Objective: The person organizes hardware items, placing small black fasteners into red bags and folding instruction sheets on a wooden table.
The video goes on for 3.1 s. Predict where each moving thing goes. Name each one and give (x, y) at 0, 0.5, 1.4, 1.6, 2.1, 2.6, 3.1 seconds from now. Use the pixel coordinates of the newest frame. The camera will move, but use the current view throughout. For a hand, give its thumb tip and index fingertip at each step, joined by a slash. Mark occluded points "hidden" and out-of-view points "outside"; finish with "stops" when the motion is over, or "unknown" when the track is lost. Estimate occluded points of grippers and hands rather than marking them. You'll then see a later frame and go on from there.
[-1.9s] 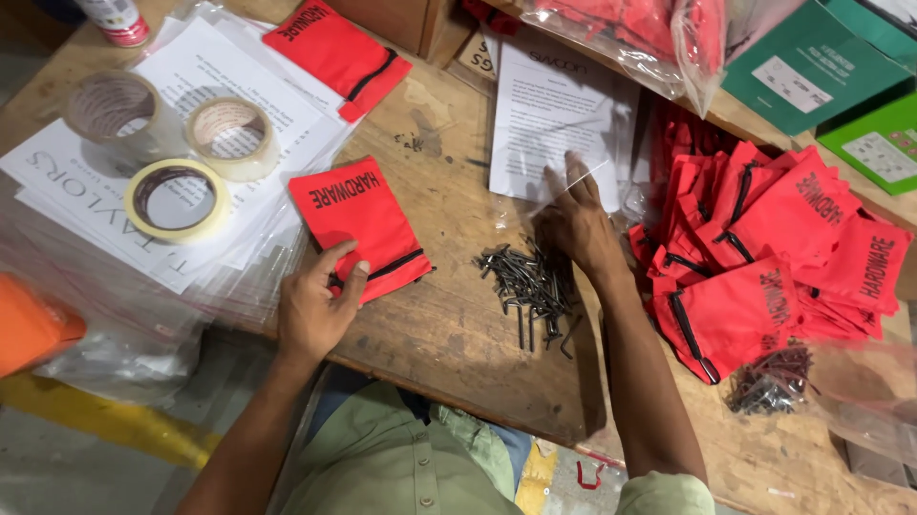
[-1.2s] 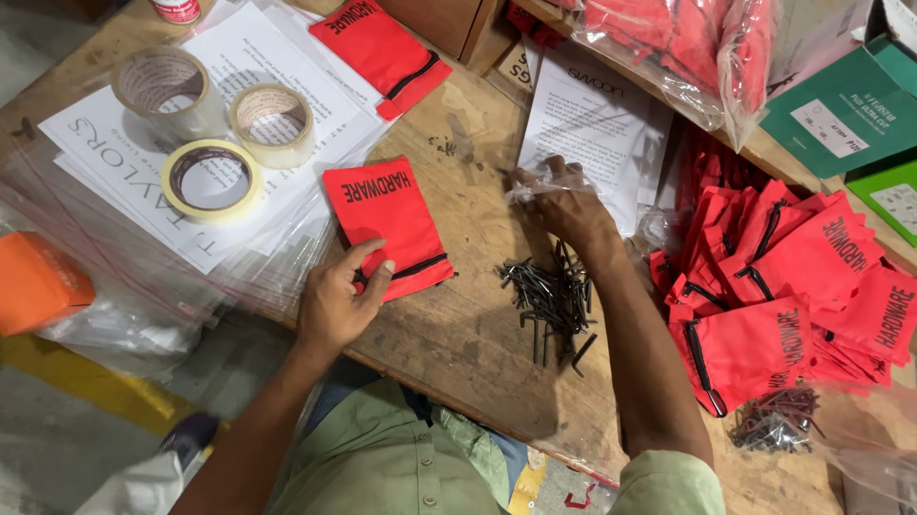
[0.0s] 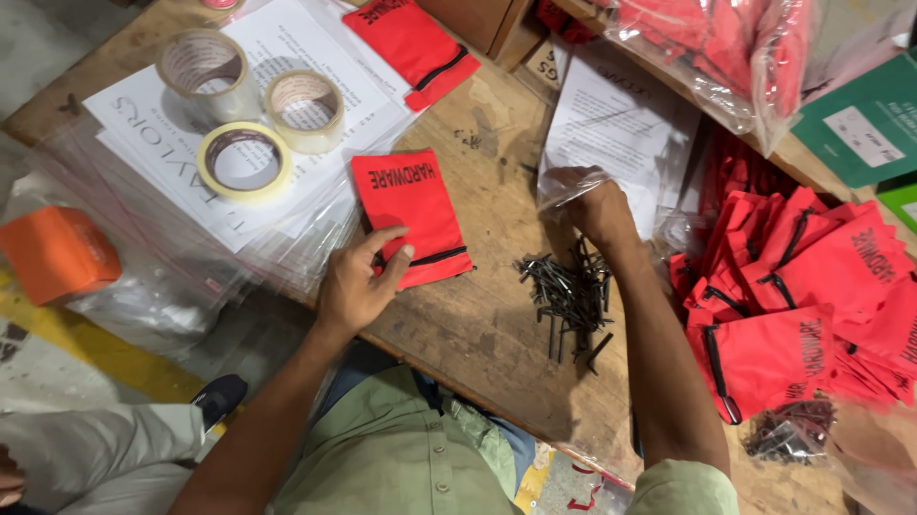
red HARDWARE zip pouch: (411, 216) (439, 225) (475, 256) stops
left hand: (410, 250)/(403, 228) (417, 251)/(426, 238) (454, 291)/(449, 267) stops
right hand: (562, 202)/(549, 177) (576, 190)/(574, 162) (551, 211)/(531, 176) (542, 211)/(534, 181) (562, 199)/(560, 180) (564, 193)/(567, 184) (579, 212)/(578, 199)

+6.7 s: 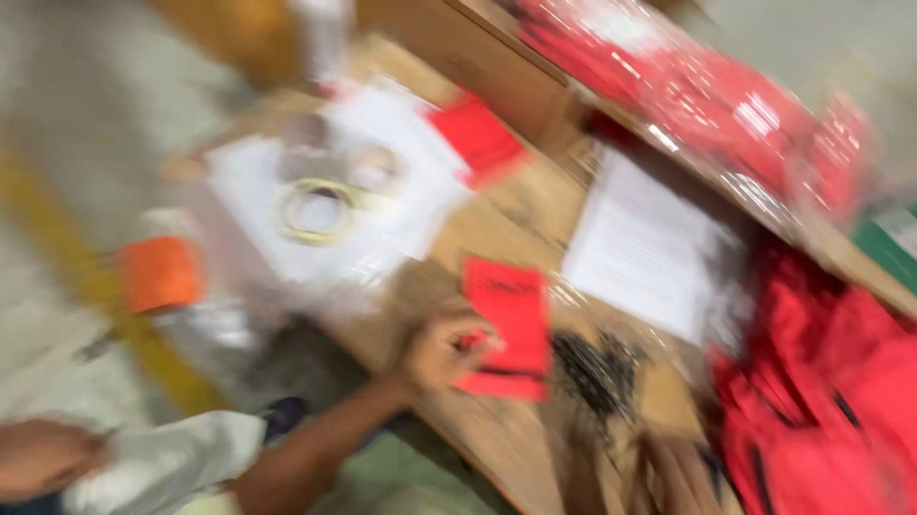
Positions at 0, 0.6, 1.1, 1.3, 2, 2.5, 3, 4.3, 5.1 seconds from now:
white printed instruction sheet: (645, 246) (645, 246) (645, 246) (645, 246) (647, 251) (635, 254) (630, 288) (549, 293) (514, 321)
left hand: (498, 350)/(495, 341) (498, 348)/(500, 336) (499, 354)/(502, 342) (498, 356)/(501, 343) (497, 356)/(497, 345) (496, 355)/(496, 344) (495, 354)/(497, 344) (477, 338)/(485, 303) (472, 317)/(462, 268)

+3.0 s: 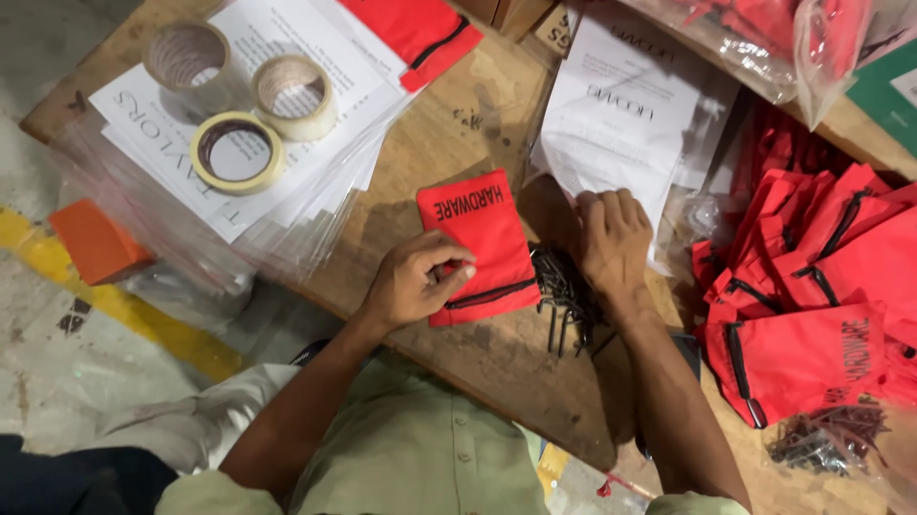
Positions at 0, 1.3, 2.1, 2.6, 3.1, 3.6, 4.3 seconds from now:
white printed instruction sheet: (613, 154) (510, 190) (474, 231) (508, 218) (476, 226) stops
left hand: (468, 270)/(468, 258) (445, 256)/(444, 217) (436, 235)/(411, 182) (435, 235)/(428, 195) (426, 231)/(414, 185) (424, 224)/(420, 188) (433, 226)/(423, 193)
right hand: (580, 217)/(582, 205) (552, 222)/(549, 213) (541, 283)/(526, 230) (557, 257)/(552, 237) (527, 278)/(490, 249) (523, 289)/(487, 251) (524, 286)/(486, 250)

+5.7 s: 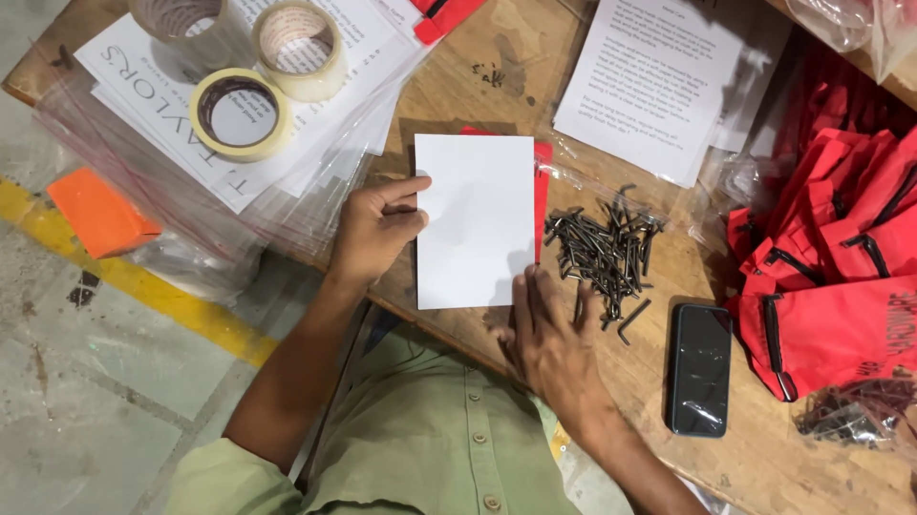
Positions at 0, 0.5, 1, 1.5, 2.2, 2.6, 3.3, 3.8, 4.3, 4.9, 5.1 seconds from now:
white printed instruction sheet: (476, 220) (484, 227) (482, 174) (496, 185) (472, 194) (470, 197) (468, 196) (466, 206) stops
left hand: (425, 220)/(425, 184) (435, 194)/(445, 147) (462, 265)/(476, 234) (464, 266)/(483, 239) (447, 253)/(458, 243) (447, 252)/(458, 235) (447, 264)/(460, 249) (465, 266)/(467, 258) stops
right hand: (501, 324)/(527, 278) (540, 257)/(536, 258) (559, 198)/(542, 220) (528, 220)/(518, 233) (528, 242)/(507, 199) (526, 247)/(497, 203) (513, 254)/(516, 209) (508, 283)/(525, 243) (509, 296)/(521, 248) (501, 252)/(495, 208) (492, 211)/(484, 164)

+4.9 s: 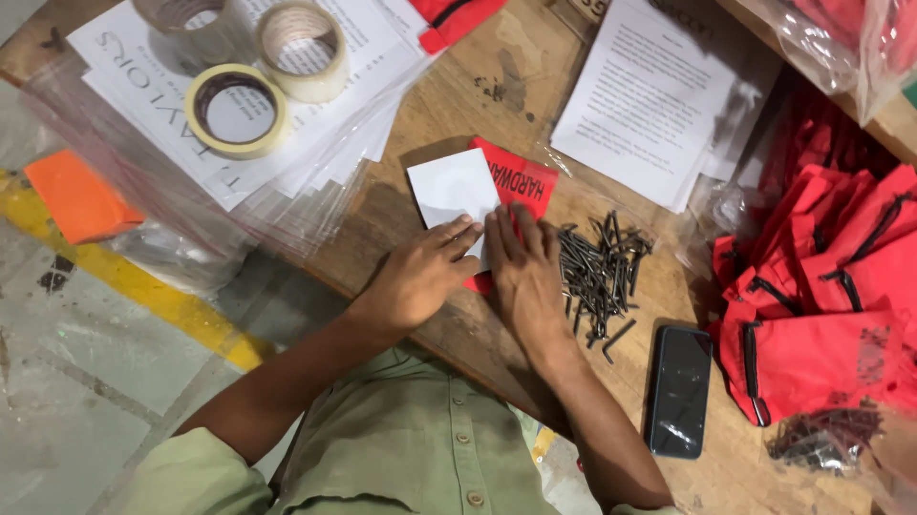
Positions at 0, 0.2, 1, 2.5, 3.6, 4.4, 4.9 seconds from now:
red HARDWARE zip pouch: (504, 203) (504, 203) (504, 203) (447, 218) (469, 194) (478, 193) (462, 196)
white printed instruction sheet: (457, 205) (461, 211) (506, 232) (542, 294) (492, 309) (517, 296) (483, 299)
left hand: (461, 274)/(467, 263) (462, 270)/(466, 264) (472, 254)/(461, 264) (480, 262)/(479, 249) (499, 249)/(498, 241) (503, 244)/(501, 229) (504, 236)/(504, 226)
right hand: (499, 257)/(496, 213) (492, 216)/(487, 168) (522, 218)/(514, 118) (563, 335)/(575, 311) (509, 330)/(516, 305) (530, 318)/(551, 295) (502, 319)/(513, 293)

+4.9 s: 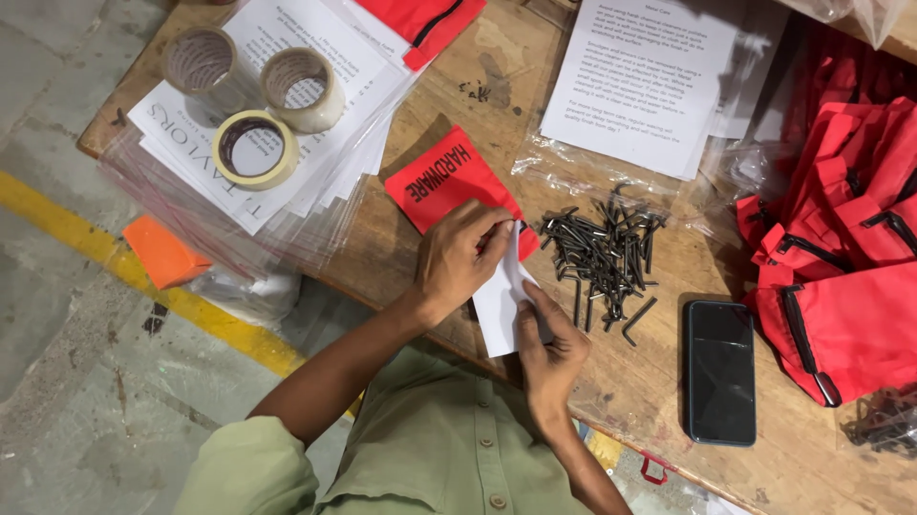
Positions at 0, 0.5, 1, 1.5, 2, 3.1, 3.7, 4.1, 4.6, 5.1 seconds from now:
red HARDWARE zip pouch: (456, 195) (477, 195) (478, 209) (485, 238) (455, 213) (442, 211) (454, 207) (397, 151) (411, 224) (404, 220)
white printed instruction sheet: (504, 293) (517, 297) (530, 277) (515, 273) (479, 230) (472, 247) (457, 225) (460, 232) (464, 240) hidden
small black fastener: hidden hidden hidden hidden hidden hidden hidden (460, 204) (475, 221) (489, 238)
left hand: (507, 228)/(506, 218) (514, 259)/(520, 238) (521, 273)/(532, 251) (515, 262)/(525, 247) (476, 226)/(481, 205) (480, 221)/(486, 206) (448, 193)/(467, 182) (375, 155)/(378, 124) (457, 245)/(462, 227) (469, 203)/(512, 216)
right hand: (526, 311)/(533, 285) (529, 298)/(550, 266) (523, 295)/(595, 245) (505, 296)/(508, 269) (535, 258)/(547, 227) (499, 241)/(503, 229) (482, 231)/(508, 173) (486, 219)/(494, 178) (496, 238)/(490, 218) (514, 250)/(507, 217)

